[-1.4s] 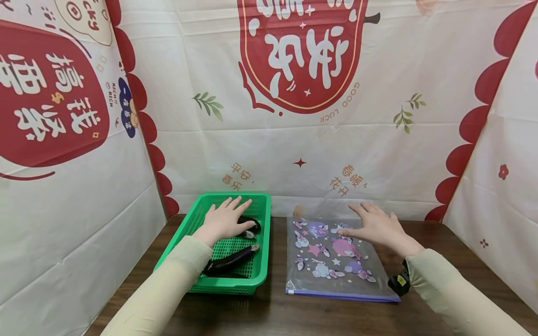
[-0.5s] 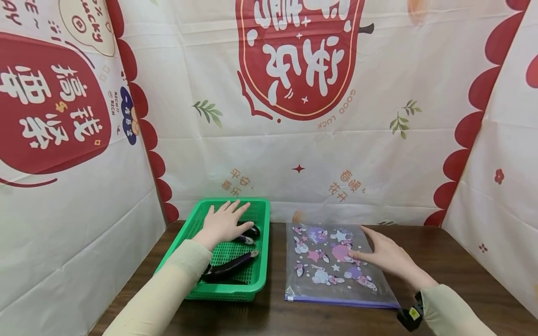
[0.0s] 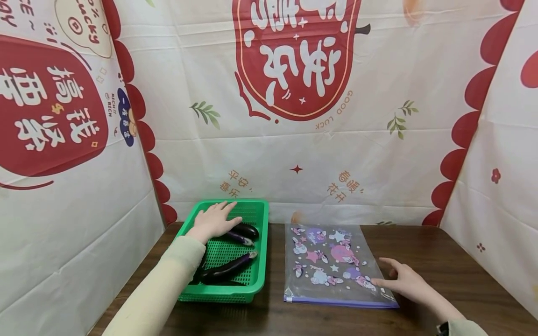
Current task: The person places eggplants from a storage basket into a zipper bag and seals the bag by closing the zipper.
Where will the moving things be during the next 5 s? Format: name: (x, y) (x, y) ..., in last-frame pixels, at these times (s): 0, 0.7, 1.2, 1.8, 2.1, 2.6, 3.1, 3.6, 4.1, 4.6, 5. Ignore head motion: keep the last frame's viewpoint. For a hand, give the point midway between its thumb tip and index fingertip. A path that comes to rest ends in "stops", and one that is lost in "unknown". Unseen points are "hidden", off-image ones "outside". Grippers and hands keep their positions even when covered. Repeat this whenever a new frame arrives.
left hand: (247, 210) (245, 214) (242, 217) (237, 224) (237, 222) (236, 229) (237, 231) (237, 231) (237, 231) stops
right hand: (385, 270) (389, 293) (391, 295) (393, 299) (393, 299) (393, 300) (393, 300) (395, 298) stops

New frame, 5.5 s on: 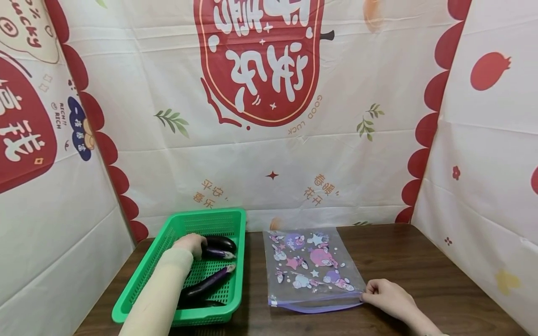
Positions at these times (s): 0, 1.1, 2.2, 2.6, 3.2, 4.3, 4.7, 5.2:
long straight purple eggplant: (208, 252) (206, 252) (197, 241) (194, 234) (189, 227) (191, 231) (195, 229) (199, 228)
left hand: (211, 251) (210, 253) (203, 242) (202, 236) (195, 229) (196, 236) (200, 235) (205, 234)

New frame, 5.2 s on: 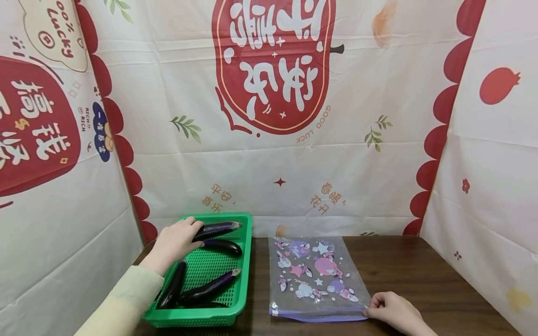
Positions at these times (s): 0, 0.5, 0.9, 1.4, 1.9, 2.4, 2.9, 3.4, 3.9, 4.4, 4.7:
long straight purple eggplant: (208, 231) (212, 232) (215, 233) (217, 235) (224, 239) (232, 244) (237, 246) (247, 247) (263, 252) (283, 257) (291, 264)
left hand: (212, 237) (216, 239) (220, 240) (222, 241) (229, 244) (238, 248) (242, 250) (252, 251) (269, 256) (288, 262) (295, 270)

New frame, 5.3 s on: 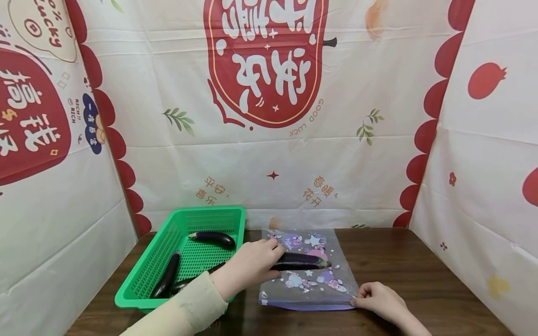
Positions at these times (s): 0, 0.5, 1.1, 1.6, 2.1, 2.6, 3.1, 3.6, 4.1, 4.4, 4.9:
long straight purple eggplant: (286, 261) (289, 267) (286, 276) (291, 288) (295, 295) (302, 299) (305, 302) (309, 302) (312, 299) stops
left hand: (290, 266) (293, 272) (291, 283) (295, 294) (299, 303) (304, 308) (307, 313) (311, 311) (315, 309) stops

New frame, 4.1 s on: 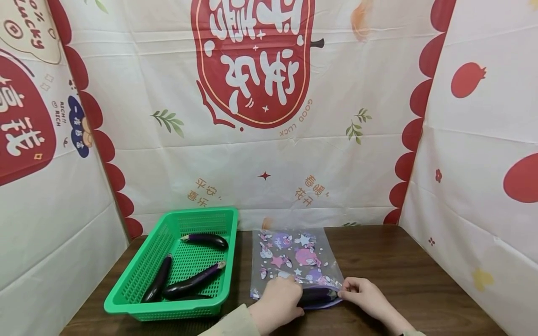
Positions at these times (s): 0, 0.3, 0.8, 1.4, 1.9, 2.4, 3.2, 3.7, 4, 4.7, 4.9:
long straight purple eggplant: (304, 298) (306, 297) (305, 297) (307, 299) (312, 298) (320, 299) (323, 300) (324, 303) (327, 302) (332, 298) (334, 292)
left hand: (307, 307) (308, 306) (309, 308) (314, 307) (319, 306) (325, 308) (331, 320) (334, 326) (335, 329) (347, 310) (345, 302)

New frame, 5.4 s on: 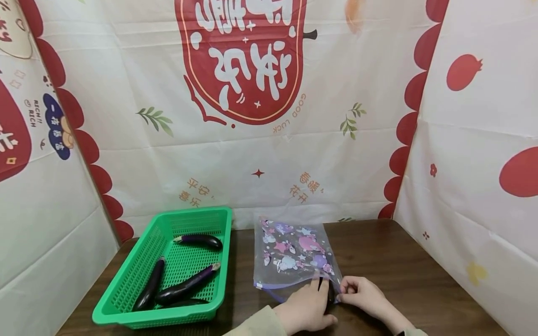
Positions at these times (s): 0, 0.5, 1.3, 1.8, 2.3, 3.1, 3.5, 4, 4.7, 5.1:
long straight purple eggplant: (327, 283) (322, 276) (322, 267) (322, 265) (322, 260) stops
left hand: (342, 300) (340, 315) (347, 306) (348, 312) (327, 319) (260, 263) (233, 234) (219, 226) (209, 236) (204, 241)

